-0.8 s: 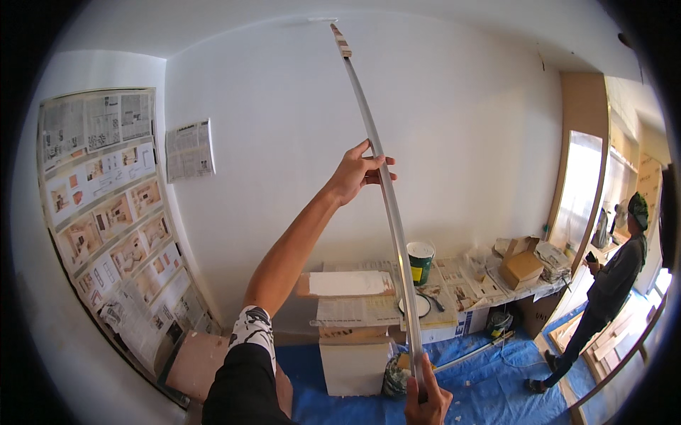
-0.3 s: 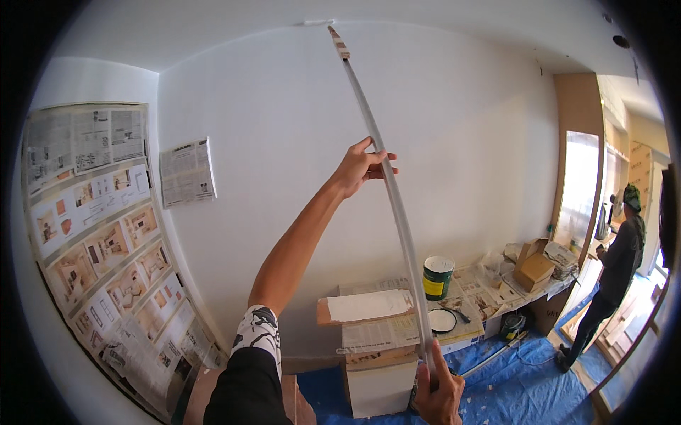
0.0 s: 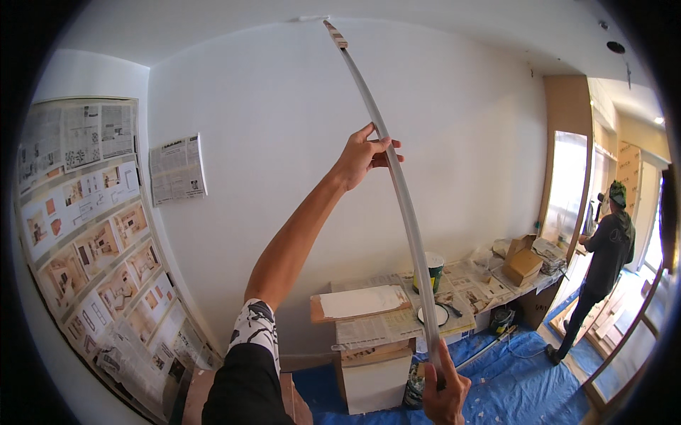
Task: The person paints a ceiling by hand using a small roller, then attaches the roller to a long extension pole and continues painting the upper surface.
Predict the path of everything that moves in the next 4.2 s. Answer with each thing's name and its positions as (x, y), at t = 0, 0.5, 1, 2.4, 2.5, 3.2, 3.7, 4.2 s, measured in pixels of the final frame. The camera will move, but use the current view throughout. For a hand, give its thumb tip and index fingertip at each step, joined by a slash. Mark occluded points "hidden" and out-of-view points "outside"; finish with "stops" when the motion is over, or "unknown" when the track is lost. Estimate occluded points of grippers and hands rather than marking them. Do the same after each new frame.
paint roller on long metal extension pole: (401, 191) (461, 254) (540, 355) (425, 234) (433, 244) (531, 387) (520, 320) (433, 201)
left hand: (389, 139)/(392, 134) (449, 156)/(447, 143) (543, 184)/(532, 171) (403, 131)/(405, 124) (414, 132)/(416, 125) (543, 244)/(525, 197) (489, 155)/(479, 139) (410, 126)/(411, 119)
right hand: (430, 367)/(442, 343) outside unknown

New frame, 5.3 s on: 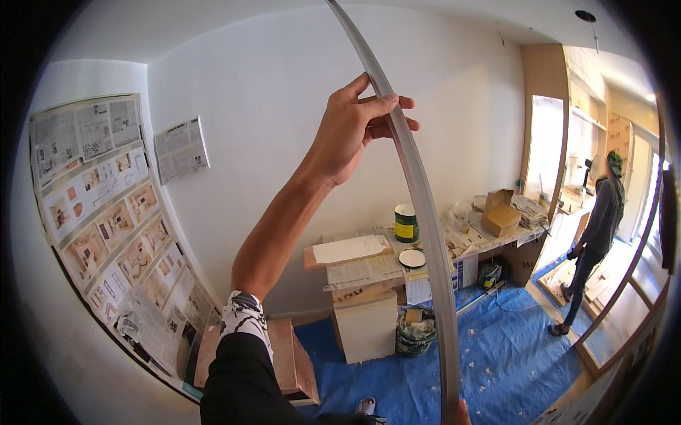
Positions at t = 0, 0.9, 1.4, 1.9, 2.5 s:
paint roller on long metal extension pole: (414, 170) (360, 137) (373, 142) (392, 174) (335, 222)
left hand: (395, 94)/(402, 91) (351, 93)/(354, 90) (361, 93)/(366, 89) (376, 98)/(382, 93) (328, 203)/(341, 206)
right hand: outside/(457, 401) (389, 264)/(399, 239) (406, 305)/(417, 280) outside/(440, 402) outside

